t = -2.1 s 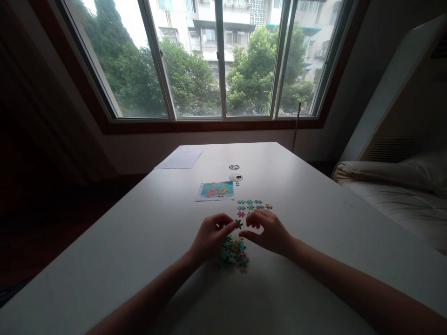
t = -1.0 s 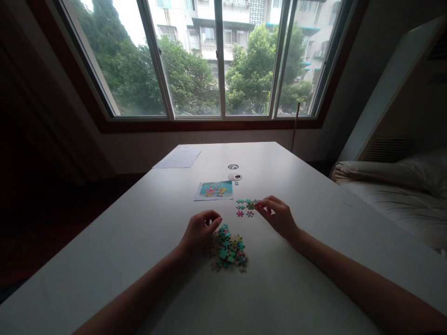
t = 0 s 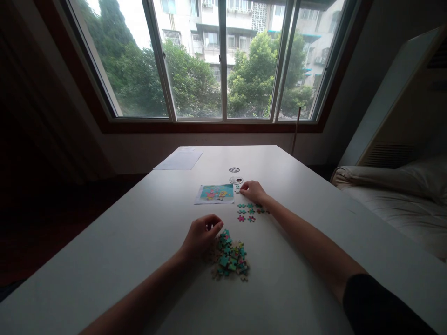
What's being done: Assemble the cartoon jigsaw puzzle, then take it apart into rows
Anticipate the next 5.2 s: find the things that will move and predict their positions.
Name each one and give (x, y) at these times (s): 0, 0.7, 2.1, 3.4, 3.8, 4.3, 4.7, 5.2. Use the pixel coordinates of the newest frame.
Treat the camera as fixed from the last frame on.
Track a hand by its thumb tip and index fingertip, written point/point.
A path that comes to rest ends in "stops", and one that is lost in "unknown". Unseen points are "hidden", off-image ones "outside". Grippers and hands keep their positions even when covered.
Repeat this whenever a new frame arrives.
yellow-green jigsaw piece: hidden hidden hidden (241, 239) (241, 237) (251, 219) (263, 207) (283, 212)
left hand: (222, 223)/(222, 228) (224, 224)/(223, 229) (236, 239)/(236, 240) (238, 241)/(238, 246) (237, 238)/(237, 243) (230, 231)/(230, 237) (223, 226)/(221, 232) (223, 229)/(226, 229)
right hand: (240, 191)/(241, 191) (240, 191)/(240, 190) (257, 262)/(250, 252) (245, 239)/(243, 231) (248, 237)/(247, 237) (259, 221)/(257, 221) (270, 208)/(267, 208) (286, 212)/(286, 212)

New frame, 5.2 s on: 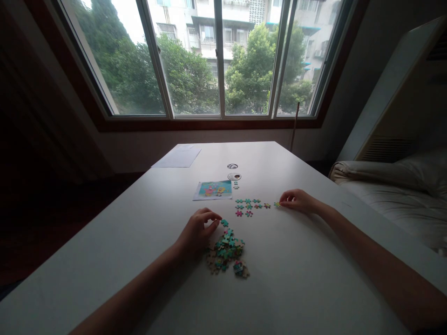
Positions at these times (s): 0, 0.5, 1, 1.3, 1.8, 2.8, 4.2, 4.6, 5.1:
teal jigsaw piece: (224, 223) (221, 224) (218, 223) (217, 222) (223, 221) (237, 219) (248, 207) (252, 199) (247, 182)
left hand: (218, 220)/(222, 221) (217, 224)/(222, 222) (218, 225)/(222, 222) (218, 225)/(222, 222) (218, 224)/(221, 223) (234, 220)/(233, 221) (222, 231)/(216, 232) (206, 260)/(202, 246) (185, 249)/(198, 246)
right hand: (281, 204)/(281, 205) (280, 205)/(280, 205) (278, 206)/(277, 206) (278, 203)/(277, 204) (262, 203)/(261, 205) (241, 224)/(241, 228) (255, 210)/(253, 210) (259, 202)/(257, 201) (252, 182)/(252, 183)

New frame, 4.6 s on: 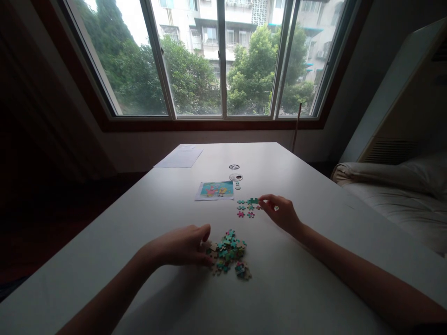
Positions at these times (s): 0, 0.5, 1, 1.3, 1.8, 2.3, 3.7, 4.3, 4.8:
teal jigsaw piece: (254, 201) (249, 183) (243, 183) stops
teal jigsaw piece: hidden hidden hidden hidden (199, 227) (197, 227) (232, 228) (233, 224) (248, 205)
left hand: (208, 262)/(204, 247) (187, 250)/(200, 247) (192, 242)/(197, 242) (204, 230)/(206, 232) (199, 232)/(204, 224) (193, 231)/(195, 228) (229, 233)/(231, 231) (232, 228)/(230, 233) (217, 223)/(218, 225)
right hand: (261, 203)/(260, 203) (254, 184)/(254, 185) (246, 183)/(246, 182) (242, 182)/(242, 182) (243, 182)/(243, 181) (243, 181)/(242, 180) (238, 230)/(239, 231) (236, 236)/(236, 224) (248, 210)/(249, 202)

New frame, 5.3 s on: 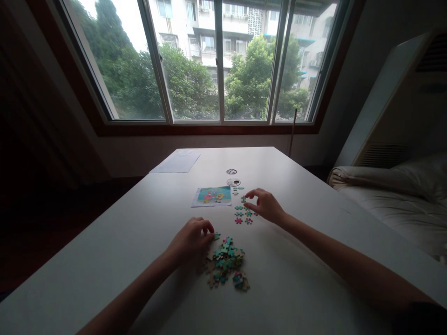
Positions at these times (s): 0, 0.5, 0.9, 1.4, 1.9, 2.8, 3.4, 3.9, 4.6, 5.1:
teal jigsaw piece: (244, 199) (235, 197) stops
teal jigsaw piece: (217, 235) (212, 234) (211, 234) (219, 232) (227, 236) (244, 203) (240, 199) stops
left hand: (212, 234)/(213, 236) (210, 235)/(211, 233) (209, 235)/(211, 233) (217, 233)/(216, 233) (226, 237)/(223, 237) (210, 232)/(211, 234) (209, 230)/(210, 231) (209, 230)/(210, 232) (209, 231)/(211, 233) (228, 251)/(229, 245)
right hand: (245, 204)/(246, 198) (236, 199)/(237, 197) (236, 198)/(236, 197) (232, 235)/(230, 231) (233, 237)/(232, 237) (248, 204)/(249, 204) (243, 199)/(243, 199) (243, 199)/(244, 199) (241, 198)/(240, 198) (240, 245)/(235, 239)

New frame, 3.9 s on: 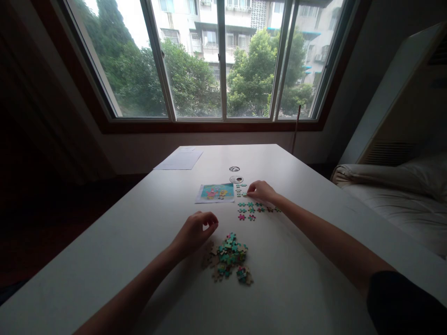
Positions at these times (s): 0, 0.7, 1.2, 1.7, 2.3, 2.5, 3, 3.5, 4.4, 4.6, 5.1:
teal and pink jigsaw piece: hidden hidden hidden hidden (240, 236) (240, 236) (241, 231) (265, 205) (265, 215) stops
left hand: (215, 224)/(217, 226) (216, 225)/(217, 227) (235, 245)/(236, 239) (234, 240)/(239, 234) (238, 239)/(238, 238) (238, 236)/(236, 240) (238, 231)/(236, 236) (238, 241)/(245, 241) (240, 240)/(247, 235) (239, 239)/(247, 233) (236, 238)/(241, 231)
right hand: (248, 195)/(249, 194) (246, 193)/(245, 193) (247, 239)/(242, 233) (244, 243)/(242, 243) (244, 237)/(244, 239) (243, 238)/(244, 239) (246, 234)/(246, 233) (272, 206)/(270, 206) (270, 215)/(267, 216) (270, 214)/(267, 214) (273, 208)/(269, 209)

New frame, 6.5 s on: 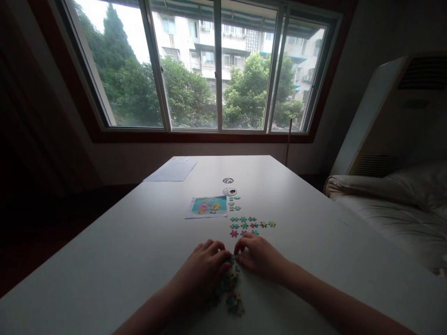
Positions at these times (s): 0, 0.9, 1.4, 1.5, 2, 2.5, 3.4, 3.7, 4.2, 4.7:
green jigsaw piece: hidden (231, 261) (228, 249) (228, 250) (232, 249) (257, 228) (243, 209) stops
left hand: (227, 263)/(233, 260) (230, 264)/(230, 270) (228, 254)/(227, 261) (229, 254)/(227, 261) (228, 256)/(228, 262) (215, 250)/(216, 256) stops
right hand: (241, 257)/(236, 255) (237, 259)/(233, 260) (235, 263)/(236, 248) (235, 263)/(235, 247) (239, 258)/(237, 247) (259, 233)/(256, 224) (245, 210)/(245, 207) (244, 210)/(245, 207) (245, 209)/(244, 205) (239, 281)/(233, 268)

